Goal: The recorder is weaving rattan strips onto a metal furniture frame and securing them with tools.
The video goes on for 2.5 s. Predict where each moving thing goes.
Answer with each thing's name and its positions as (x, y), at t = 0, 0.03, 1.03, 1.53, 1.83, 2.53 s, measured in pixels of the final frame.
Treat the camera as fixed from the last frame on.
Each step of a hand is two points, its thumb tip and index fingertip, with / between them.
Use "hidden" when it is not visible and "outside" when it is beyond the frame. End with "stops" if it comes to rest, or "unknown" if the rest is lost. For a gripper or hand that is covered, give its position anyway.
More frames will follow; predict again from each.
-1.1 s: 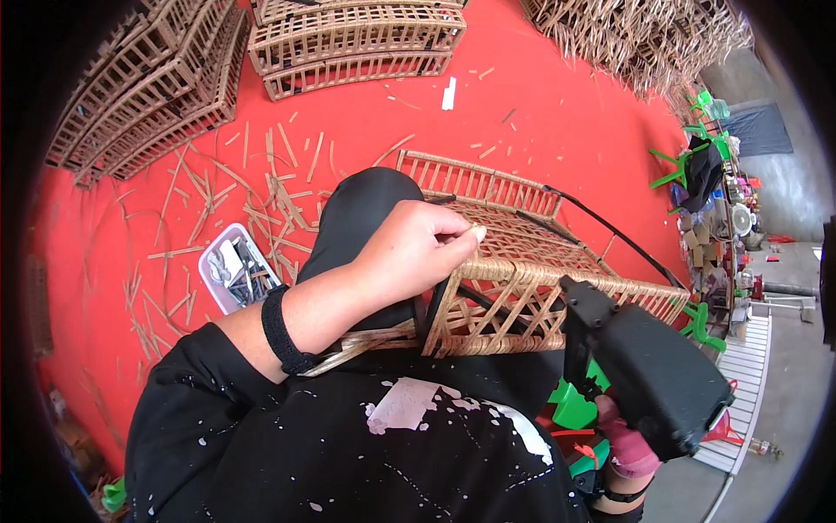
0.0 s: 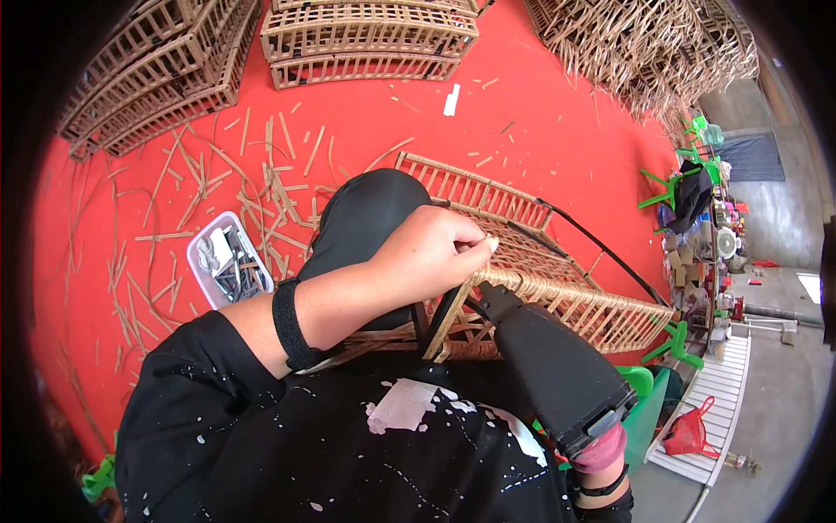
black pneumatic staple gun: (555, 370) (555, 370) (616, 369) (641, 377) (652, 385) (606, 392)
rattan-woven metal furniture frame: hidden hidden (532, 277) (548, 287) (552, 291) (564, 305)
right hand: (532, 406)/(543, 363) (530, 407)/(542, 364) (580, 398)/(591, 387) (609, 401)/(623, 390) (627, 396)/(634, 394) (600, 389)/(599, 392)

